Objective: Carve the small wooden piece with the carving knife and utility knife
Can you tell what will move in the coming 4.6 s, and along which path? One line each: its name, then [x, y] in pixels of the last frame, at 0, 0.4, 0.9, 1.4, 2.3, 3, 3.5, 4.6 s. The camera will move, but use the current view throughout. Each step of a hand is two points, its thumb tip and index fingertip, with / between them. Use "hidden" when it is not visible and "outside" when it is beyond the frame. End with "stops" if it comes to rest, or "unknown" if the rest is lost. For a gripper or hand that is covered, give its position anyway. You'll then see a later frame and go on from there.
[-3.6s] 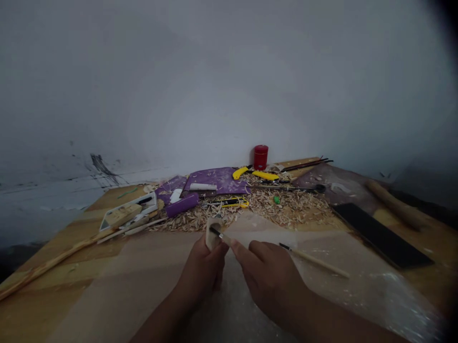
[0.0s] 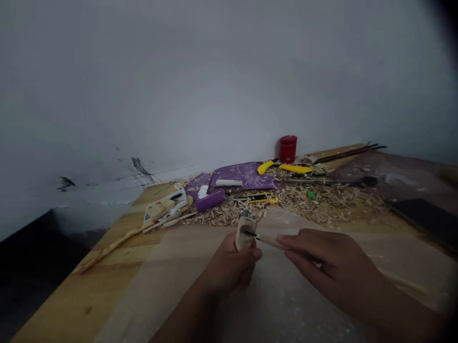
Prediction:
small carved wooden spoon: [244, 241] [239, 239] [242, 243] [247, 244] [239, 236] [238, 237] [239, 240] [233, 227]
wooden-handled carving knife: [281, 245] [267, 243] [275, 241] [284, 241] [272, 236] [279, 236] [275, 242] [271, 231]
left hand: [257, 251]/[246, 257] [255, 244]/[250, 255] [259, 252]/[250, 258] [262, 253]/[251, 257] [255, 242]/[248, 244] [254, 247]/[247, 247] [257, 251]/[249, 250] [244, 229]/[244, 234]
right hand: [285, 253]/[270, 245] [280, 255]/[267, 245] [286, 248]/[273, 243] [297, 248]/[288, 250] [285, 246]/[267, 236] [292, 242]/[281, 238] [289, 250]/[271, 242] [286, 243]/[273, 232]

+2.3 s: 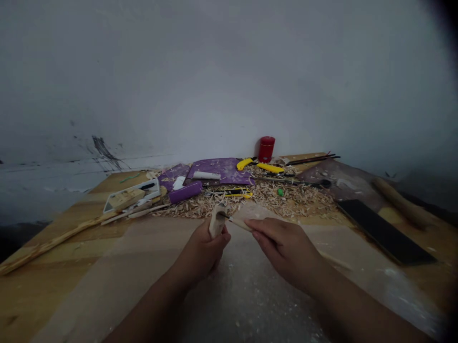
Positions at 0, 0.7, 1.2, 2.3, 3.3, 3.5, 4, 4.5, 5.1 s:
small carved wooden spoon: [215, 228] [214, 229] [215, 231] [210, 219] [214, 223] [214, 223] [212, 225] stops
wooden-handled carving knife: [247, 227] [253, 227] [249, 232] [246, 223] [239, 225] [239, 225] [237, 231] stops
left hand: [230, 234]/[224, 235] [229, 238]/[223, 238] [231, 241]/[224, 241] [221, 221]/[220, 226] [222, 226]/[222, 224] [223, 228]/[222, 225] [223, 230]/[220, 229] stops
right hand: [257, 236]/[242, 227] [264, 232]/[255, 229] [260, 240]/[245, 233] [259, 233]/[248, 223] [253, 237]/[240, 227] [255, 238]/[240, 228] [251, 245]/[237, 234] [252, 240]/[239, 235] [252, 240]/[239, 235]

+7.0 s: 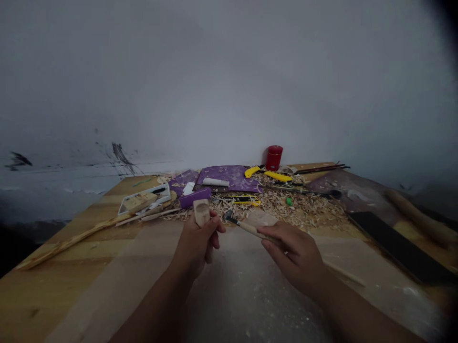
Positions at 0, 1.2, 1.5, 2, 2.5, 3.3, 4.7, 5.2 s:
small carved wooden spoon: [203, 220] [223, 233] [223, 234] [221, 232] [219, 233] [225, 239] [225, 235] [227, 235]
wooden-handled carving knife: [256, 232] [255, 241] [254, 241] [252, 238] [254, 239] [256, 246] [253, 241] [258, 241]
left hand: [220, 218]/[214, 217] [236, 236]/[231, 238] [239, 235]/[231, 237] [237, 233]/[229, 237] [235, 235]/[228, 238] [244, 244]/[235, 247] stops
right hand: [267, 242]/[258, 233] [269, 250]/[257, 244] [267, 253]/[256, 247] [265, 249]/[253, 241] [266, 248]/[256, 241] [269, 255]/[260, 256] [265, 251]/[251, 244] [271, 249]/[261, 248]

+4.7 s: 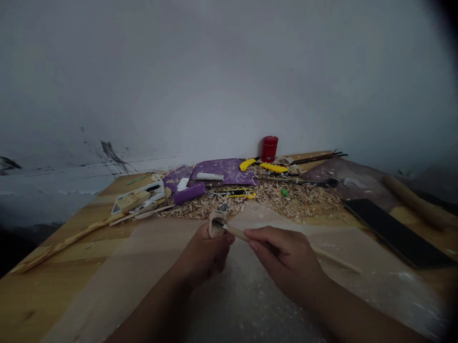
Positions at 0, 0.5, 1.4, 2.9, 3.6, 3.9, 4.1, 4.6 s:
small carved wooden spoon: [215, 231] [218, 230] [226, 220] [214, 219] [204, 215] [203, 215] [210, 216] [204, 216]
wooden-handled carving knife: [243, 235] [249, 235] [256, 206] [236, 259] [230, 258] [234, 252] [236, 256] [232, 261]
left hand: [235, 234]/[223, 242] [236, 235]/[225, 240] [213, 236]/[231, 216] [213, 221]/[219, 234] [201, 215]/[212, 225] [200, 214]/[212, 225] [208, 219]/[216, 234] [201, 219]/[212, 232]
right hand: [255, 245]/[241, 238] [262, 242]/[251, 242] [249, 220]/[251, 229] [252, 265]/[237, 265] [245, 272]/[231, 262] [249, 263]/[233, 255] [253, 263]/[235, 260] [246, 271]/[231, 269]

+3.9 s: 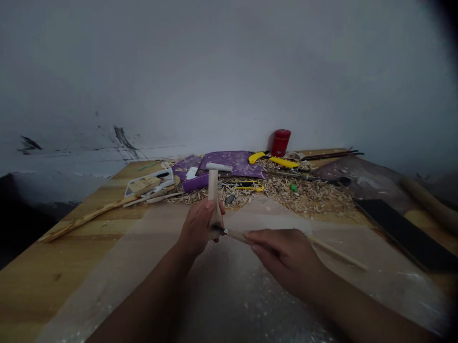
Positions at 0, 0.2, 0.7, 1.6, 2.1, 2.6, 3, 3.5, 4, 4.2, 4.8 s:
small carved wooden spoon: [214, 202] [221, 203] [215, 203] [207, 201] [225, 209] [214, 202] [204, 203] [204, 203] [221, 208] [219, 207] [205, 202]
wooden-handled carving knife: [243, 238] [246, 242] [241, 246] [239, 238] [242, 248] [237, 247] [231, 244] [242, 237] [243, 244] [242, 245] [232, 239]
left hand: [212, 201]/[222, 212] [220, 206]/[226, 220] [213, 205]/[222, 219] [204, 198]/[217, 210] [220, 209]/[227, 229] [209, 204]/[222, 217] [200, 202]/[216, 211] [201, 200]/[217, 212] [220, 209]/[226, 225] [219, 208]/[227, 225] [202, 197]/[214, 207]
right hand: [258, 249]/[243, 241] [262, 249]/[245, 245] [254, 256]/[240, 253] [253, 249]/[239, 242] [259, 257]/[243, 257] [254, 259]/[238, 255] [246, 259]/[232, 253] [256, 244]/[244, 238] [261, 250]/[247, 249] [258, 253]/[244, 254] [249, 254]/[236, 241]

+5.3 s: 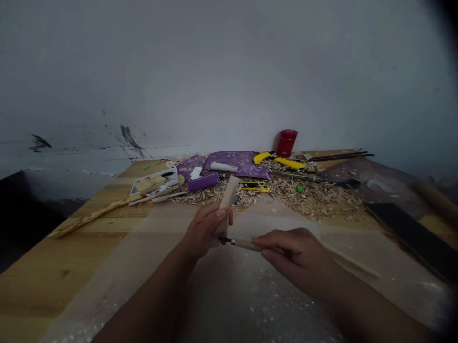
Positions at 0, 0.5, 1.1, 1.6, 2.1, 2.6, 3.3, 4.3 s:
small carved wooden spoon: [226, 205] [225, 204] [215, 201] [214, 205] [227, 211] [230, 214] [219, 202] [225, 212]
wooden-handled carving knife: [249, 245] [248, 247] [242, 246] [253, 240] [249, 249] [246, 252] [240, 249] [249, 251]
left hand: [225, 208]/[231, 223] [224, 209]/[231, 223] [212, 202]/[225, 213] [210, 200]/[225, 215] [224, 210]/[234, 229] [228, 212]/[235, 232] [214, 204]/[227, 218] [222, 211]/[233, 230]
right hand: [267, 253]/[253, 250] [264, 254]/[251, 255] [258, 258]/[245, 250] [267, 248]/[255, 241] [265, 256]/[252, 252] [263, 261]/[251, 263] [255, 263]/[243, 262] [263, 258]/[251, 256]

